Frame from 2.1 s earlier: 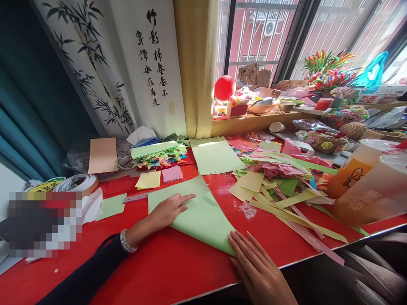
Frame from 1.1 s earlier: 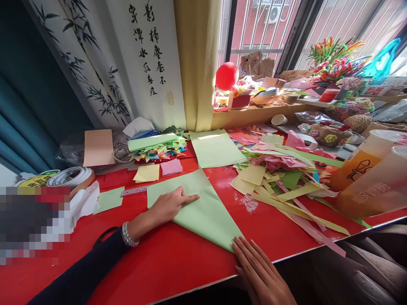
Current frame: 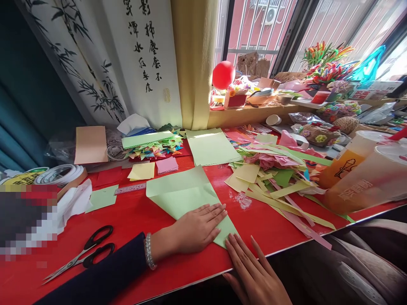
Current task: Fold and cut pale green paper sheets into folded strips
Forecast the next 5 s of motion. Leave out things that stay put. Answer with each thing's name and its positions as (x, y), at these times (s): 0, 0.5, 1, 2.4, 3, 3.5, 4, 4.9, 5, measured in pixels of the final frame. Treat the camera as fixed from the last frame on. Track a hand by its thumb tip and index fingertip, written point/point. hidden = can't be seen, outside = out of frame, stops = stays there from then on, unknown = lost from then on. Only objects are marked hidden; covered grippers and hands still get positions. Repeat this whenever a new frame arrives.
pale green paper sheet: (189, 195) (197, 202) (195, 203) (194, 210) (176, 264) (185, 225) (187, 231) (161, 163) (160, 165)
black-handled scissors: (85, 252) (85, 252) (85, 252) (85, 252) (116, 250) (150, 247) (262, 237) (214, 232) (213, 230)
left hand: (222, 232)/(229, 214) (180, 209)/(183, 193) (175, 223)/(181, 201) (167, 214)/(152, 214) unknown

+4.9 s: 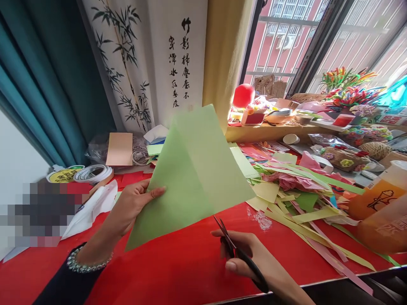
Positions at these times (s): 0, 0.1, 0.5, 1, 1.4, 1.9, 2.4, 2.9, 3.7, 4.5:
pale green paper sheet: (191, 174) (190, 176) (192, 175) (193, 177) (192, 176) (194, 181) (196, 186) (197, 190) (198, 195) (198, 199)
black-handled scissors: (235, 250) (234, 248) (232, 247) (233, 248) (230, 245) (230, 247) (230, 246) (228, 245) stops
left hand: (166, 186)/(166, 180) (166, 188)/(167, 181) (167, 192)/(168, 183) (168, 193)/(169, 184) (167, 193)/(168, 184) (169, 196)/(170, 188) (172, 199)/(174, 194) (175, 201)/(175, 202) (178, 203)/(180, 199) (179, 204)/(182, 202)
right hand: (224, 263)/(213, 237) (219, 258)/(209, 236) (217, 251)/(208, 238) (216, 254)/(210, 243) (213, 253)/(216, 251) (211, 250)/(214, 251) (211, 251)/(215, 251) (209, 247)/(221, 256) (211, 243)/(222, 256) (209, 241)/(219, 247)

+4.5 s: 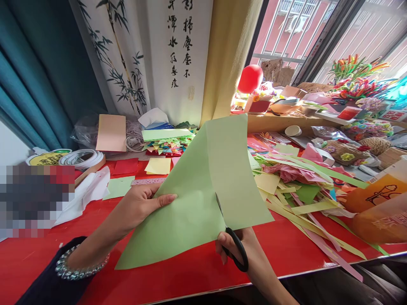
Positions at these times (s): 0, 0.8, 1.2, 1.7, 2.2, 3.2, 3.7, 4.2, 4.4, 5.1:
pale green paper sheet: (200, 190) (200, 194) (200, 196) (199, 201) (197, 205) (196, 213) (195, 219) (196, 223) (195, 223) (199, 234)
black-handled scissors: (229, 233) (229, 232) (230, 229) (230, 227) (228, 224) (230, 224) (231, 220) (232, 217) (231, 216) (234, 211)
left hand: (178, 195)/(181, 192) (180, 197)/(181, 197) (181, 199)/(182, 197) (182, 200)/(182, 202) (182, 205)/(184, 200) (185, 210)/(186, 207) (187, 214)/(186, 213) (189, 212)/(187, 214) (189, 210)/(188, 216) (191, 215)/(190, 219)
right hand: (211, 234)/(220, 239) (214, 229)/(223, 246) (215, 226)/(226, 244) (215, 220)/(224, 238) (213, 222)/(213, 228) (216, 219)/(213, 230) (215, 222)/(217, 228) (215, 219)/(223, 227) (215, 218)/(223, 227) (214, 214)/(233, 224)

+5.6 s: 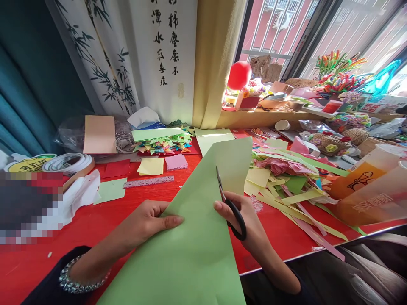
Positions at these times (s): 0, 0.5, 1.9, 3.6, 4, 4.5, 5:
pale green paper sheet: (194, 237) (194, 239) (198, 244) (161, 236) (163, 232) (152, 195) (174, 175)
black-handled scissors: (226, 202) (227, 198) (231, 187) (238, 199) (233, 194) (242, 206) (242, 206)
left hand: (186, 217)/(187, 221) (189, 220)/(191, 221) (195, 228)/(198, 231) (149, 225)/(154, 195) (145, 274)/(160, 234) (108, 241)/(124, 233) (138, 168)/(142, 164)
right hand: (206, 207)/(219, 215) (208, 201)/(219, 212) (210, 190)/(227, 203) (241, 206)/(239, 191) (240, 199)/(238, 191) (211, 178)/(201, 186) (208, 169)/(204, 171)

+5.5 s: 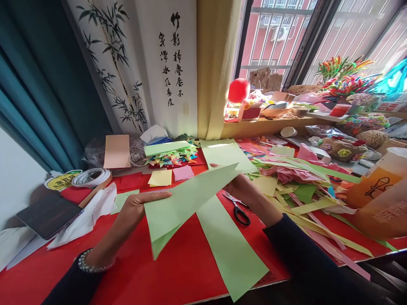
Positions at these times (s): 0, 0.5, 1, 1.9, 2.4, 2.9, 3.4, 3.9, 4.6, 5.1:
pale green paper sheet: (181, 202) (204, 202) (204, 225) (200, 238) (200, 243) (202, 245) (205, 244) (209, 242) (190, 207) (203, 163)
left hand: (164, 198)/(169, 193) (176, 247)/(190, 213) (191, 187)/(192, 181) (186, 186)/(184, 184) (180, 182)/(178, 184) (182, 185)/(178, 186) (181, 185)/(179, 187) (185, 188)/(185, 190) (178, 185)/(174, 191) (184, 189)/(184, 197)
right hand: (225, 167)/(214, 168) (218, 169)/(217, 169) (211, 174)/(208, 180) (207, 178)/(210, 192) (207, 180)/(213, 193) (207, 180)/(208, 190) (209, 178)/(216, 191) (208, 172)/(209, 174) (168, 152)/(174, 154) (191, 114)/(194, 115)

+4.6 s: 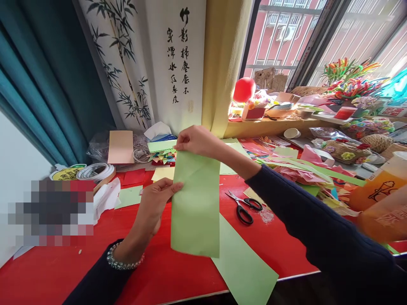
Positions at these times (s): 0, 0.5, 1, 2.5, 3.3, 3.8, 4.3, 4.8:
pale green paper sheet: (196, 203) (209, 160) (197, 180) (191, 213) (185, 212) (185, 213) (184, 215) (192, 217)
left hand: (184, 182)/(179, 187) (190, 186)/(189, 193) (184, 181)/(185, 177) (171, 172)/(171, 172) (170, 172)/(170, 169) (173, 174)/(173, 171) (160, 167)/(166, 163) (156, 172)/(157, 173)
right hand: (175, 149)/(180, 151) (198, 111)/(201, 112) (175, 224)/(180, 224) (200, 171)/(199, 177) (190, 164)/(198, 173) (190, 167)/(199, 175) (189, 166)/(192, 175) (189, 166)/(191, 173)

